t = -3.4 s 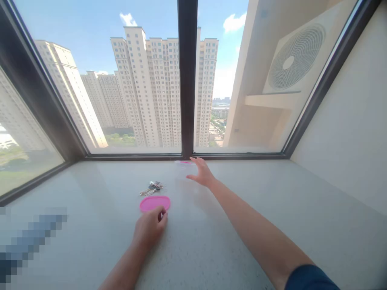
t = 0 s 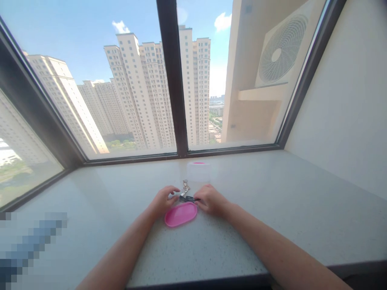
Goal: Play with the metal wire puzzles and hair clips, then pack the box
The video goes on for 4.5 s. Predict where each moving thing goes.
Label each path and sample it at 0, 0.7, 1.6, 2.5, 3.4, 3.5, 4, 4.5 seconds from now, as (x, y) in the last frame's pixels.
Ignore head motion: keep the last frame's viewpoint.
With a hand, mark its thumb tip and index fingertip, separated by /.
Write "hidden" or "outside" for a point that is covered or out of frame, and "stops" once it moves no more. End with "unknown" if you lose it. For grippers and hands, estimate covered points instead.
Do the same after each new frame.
metal wire puzzle: hidden (173, 201) (171, 197) (166, 193) (169, 193) (168, 190) (179, 174) (182, 182)
metal wire puzzle: (186, 186) (186, 186) (186, 186) (189, 193) (198, 189) (199, 188) (193, 183) (193, 186)
black hair clip: (190, 199) (197, 196) hidden hidden (203, 199) stops
gold metal hair clip: hidden (163, 209) hidden (163, 197) stops
left hand: (178, 197)/(181, 193) (169, 204)/(165, 203) (173, 200)/(172, 199) (169, 192)/(170, 190) (171, 188)/(170, 188) (171, 187)/(171, 187) (179, 176)/(181, 178) (186, 186)/(183, 180)
right hand: (197, 204)/(195, 203) (196, 202)/(197, 201) (192, 199)/(187, 199) (193, 198)/(196, 200) (198, 188)/(195, 189) (198, 186)/(196, 187) (196, 180)/(195, 182) (192, 191)/(197, 190)

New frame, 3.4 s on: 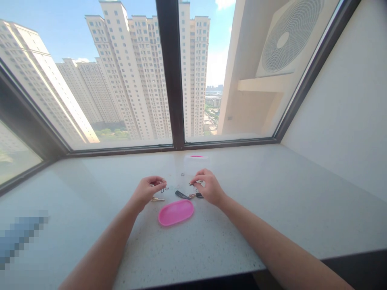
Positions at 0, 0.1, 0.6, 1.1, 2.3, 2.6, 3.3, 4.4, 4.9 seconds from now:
metal wire puzzle: (164, 188) (164, 186) (176, 169) (179, 177) (183, 180) stops
metal wire puzzle: (196, 184) (197, 183) (190, 179) (190, 182) (190, 178) (191, 179) (195, 180) (191, 180) (191, 179)
left hand: (166, 183)/(165, 183) (167, 182)/(166, 182) (175, 171)/(177, 172) (183, 181)/(179, 174) (187, 183)/(182, 182) (185, 181)/(181, 181) (183, 184)/(184, 185) (188, 188)/(184, 179) (186, 185)/(185, 176)
right hand: (195, 182)/(192, 183) (196, 181)/(193, 181) (194, 175)/(193, 177) (189, 186)/(194, 185) (190, 184)/(192, 183) (189, 184)/(192, 182) (194, 184)/(190, 182) (191, 192)/(188, 173) (190, 191)/(187, 172)

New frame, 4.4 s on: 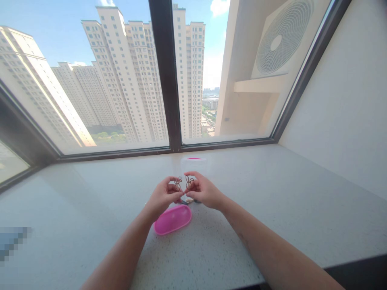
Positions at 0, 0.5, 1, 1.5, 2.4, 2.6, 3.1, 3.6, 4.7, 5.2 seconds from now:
left hand: (185, 192)/(181, 182) (183, 189)/(182, 180) (183, 191)/(180, 175) (184, 194)/(181, 173) (183, 193)/(180, 171) (183, 193)/(181, 173) stops

